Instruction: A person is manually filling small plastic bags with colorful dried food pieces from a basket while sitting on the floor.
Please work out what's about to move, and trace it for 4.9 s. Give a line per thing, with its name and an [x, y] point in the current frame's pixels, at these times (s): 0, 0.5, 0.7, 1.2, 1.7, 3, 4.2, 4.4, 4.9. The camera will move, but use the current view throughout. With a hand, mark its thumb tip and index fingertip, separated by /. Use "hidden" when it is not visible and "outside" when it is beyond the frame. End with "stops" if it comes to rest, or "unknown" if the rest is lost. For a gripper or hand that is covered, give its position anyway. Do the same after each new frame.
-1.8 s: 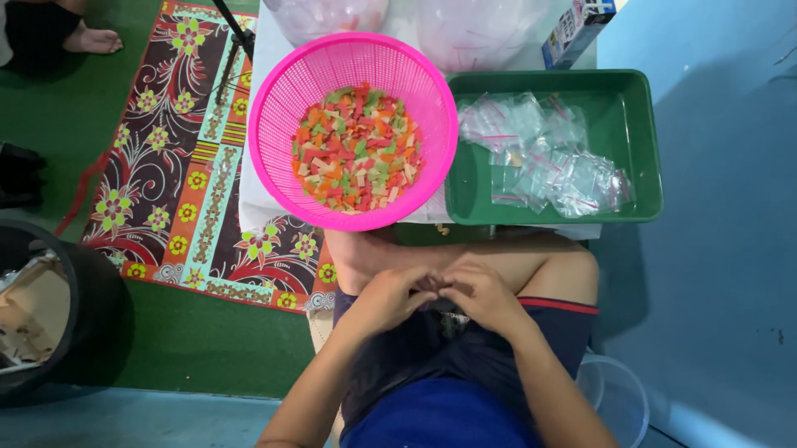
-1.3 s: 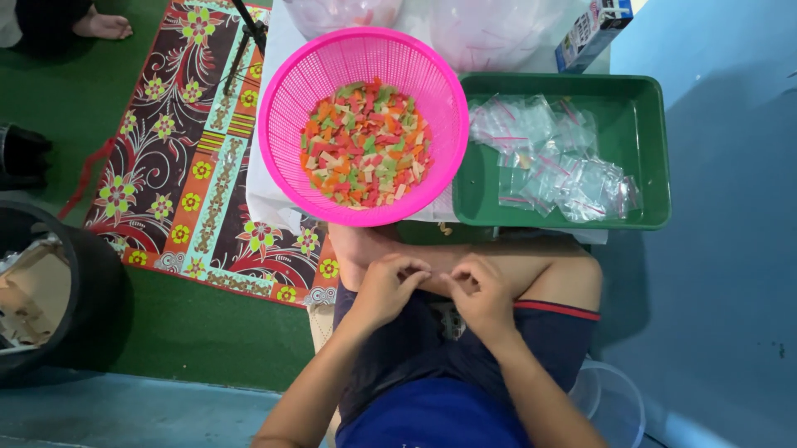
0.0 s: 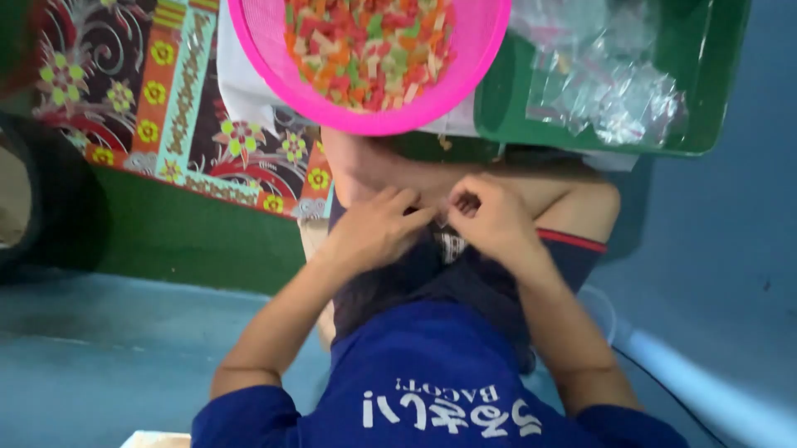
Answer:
small clear zip bag: [442, 212] [336, 105] [287, 51] [293, 53] [335, 51] [377, 90] outside hidden hidden
left hand: [422, 219]/[428, 213] [315, 153]/[320, 141] [271, 76]/[255, 63] [292, 70]/[283, 52] [342, 73]/[317, 20] [361, 90]/[361, 65] [403, 204]/[410, 183] [400, 201]/[403, 178] [407, 196]/[404, 184]
right hand: [449, 214]/[454, 205] [401, 88]/[391, 65] [375, 79]/[374, 60] [392, 73]/[383, 66] [358, 49]/[350, 33] [383, 88]/[390, 77] outside outside [539, 23]/outside

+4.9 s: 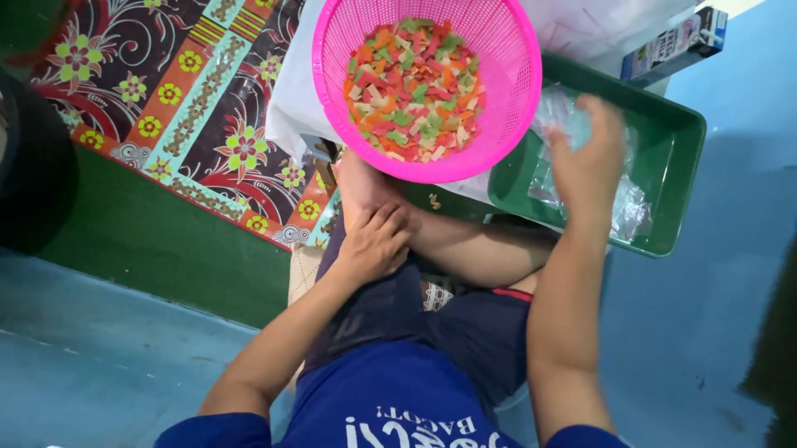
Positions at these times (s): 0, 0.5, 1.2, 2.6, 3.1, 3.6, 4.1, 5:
small clear zip bag: hidden [548, 181] [495, 249] [428, 244] [429, 239] [435, 238] [434, 245] [350, 137]
left hand: [409, 242]/[409, 231] [410, 245]/[419, 225] [434, 261]/[428, 232] [441, 274]/[436, 267] [430, 258]/[426, 252] [432, 256]/[437, 262] [426, 253]/[426, 247] [343, 154]/[334, 141]
right hand: [550, 132]/[580, 101] [548, 180]/[554, 179] [511, 242]/[512, 236] [434, 270]/[440, 259] [440, 258]/[444, 251] [444, 259]/[446, 253] [457, 219]/[458, 203] [424, 136]/[418, 125]

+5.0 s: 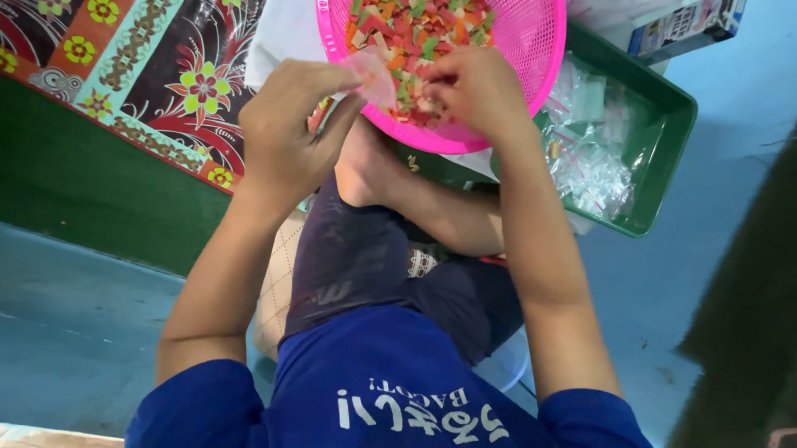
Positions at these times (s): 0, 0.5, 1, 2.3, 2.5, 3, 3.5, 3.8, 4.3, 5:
small clear zip bag: [372, 78] [409, 81] [426, 78] [456, 155] [460, 168] [470, 207] hidden hidden hidden hidden
left hand: [359, 98]/[355, 80] [403, 87]/[407, 58] [416, 94]/[414, 63] [455, 168]/[457, 143] [456, 191]/[456, 181] [452, 225]/[454, 206] [427, 230]/[428, 187] [428, 225]/[426, 180] stops
right hand: [433, 93]/[428, 80] [465, 71]/[459, 55] [446, 80]/[445, 48] [460, 164]/[470, 157] [456, 191]/[467, 178] [496, 208]/[501, 206] unknown

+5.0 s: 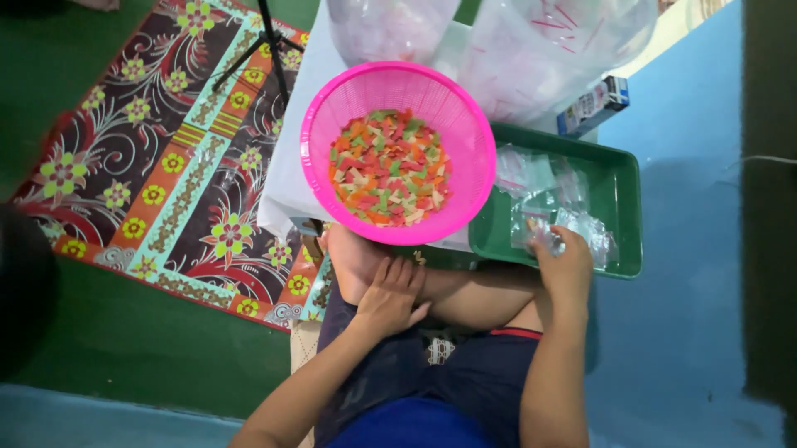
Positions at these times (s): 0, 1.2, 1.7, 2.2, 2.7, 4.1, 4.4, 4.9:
small clear zip bag: [545, 238] [452, 277] [426, 268] [431, 279] [405, 253] [384, 175] [395, 186] [369, 174]
left hand: [430, 305]/[420, 265] [445, 301]/[444, 287] [434, 297]/[437, 289] [425, 300]/[430, 292] [397, 264]/[396, 249] [379, 191]/[378, 185] [390, 197]/[381, 182] [366, 187]/[358, 167]
right hand: [529, 245]/[548, 231] [448, 299]/[448, 288] [429, 297]/[435, 284] [439, 288]/[440, 286] [427, 217]/[430, 201] [431, 174]/[425, 166] [409, 186]/[403, 169] [411, 205]/[404, 183]

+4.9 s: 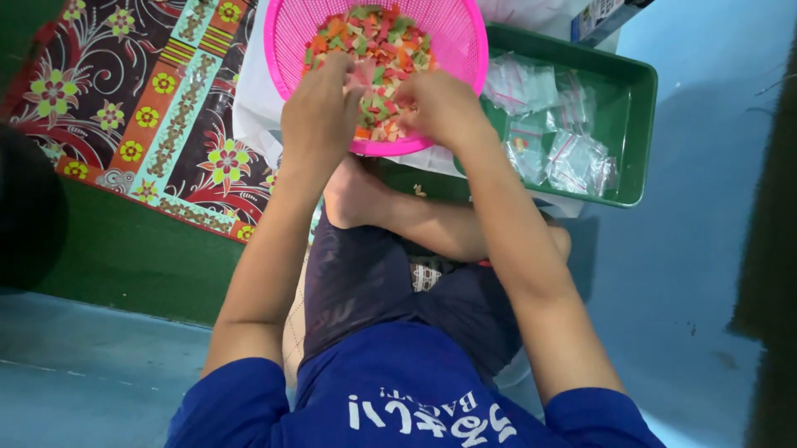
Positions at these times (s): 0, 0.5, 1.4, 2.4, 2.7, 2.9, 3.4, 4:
small clear zip bag: [361, 77] [364, 100] [377, 103] [449, 212] [614, 165] hidden hidden hidden
left hand: [359, 93]/[349, 67] [363, 113]/[353, 87] [366, 115]/[359, 105] [441, 217]/[432, 221] [420, 229]/[415, 196] [424, 222]/[413, 189] [423, 221]/[412, 188] [431, 222]/[418, 188]
right hand: [411, 122]/[404, 97] [405, 115]/[405, 111] [382, 131]/[382, 89] [444, 213]/[446, 210] [643, 168]/[632, 173] outside [455, 54]/outside [533, 148]/[540, 143]

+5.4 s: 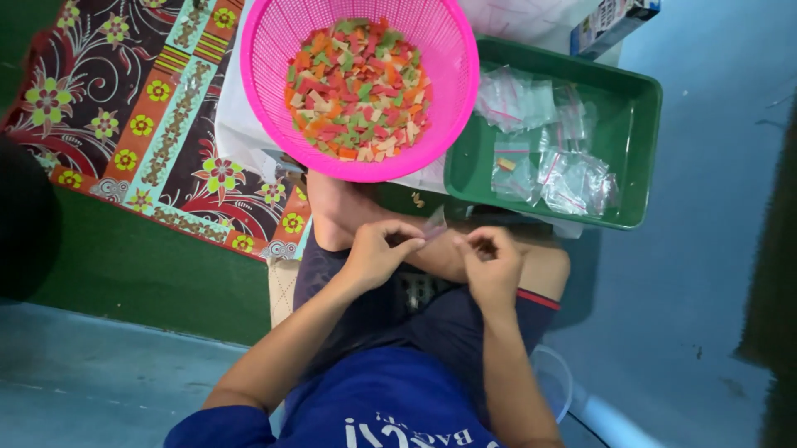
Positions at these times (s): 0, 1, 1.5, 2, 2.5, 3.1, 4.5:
small clear zip bag: [435, 225] [413, 229] [405, 224] [373, 217] [318, 145] [316, 132] [345, 113]
left hand: [419, 243]/[420, 235] [414, 250]/[417, 246] [394, 237]/[398, 227] [368, 233]/[367, 221] [312, 170]/[307, 161] [310, 147]/[306, 143] [340, 128]/[327, 108]
right hand: [451, 241]/[466, 238] [428, 247]/[433, 243] [412, 197]/[415, 187] [391, 146]/[404, 121] [407, 125]/[403, 111] [405, 120]/[403, 108] [360, 101]/[352, 91]

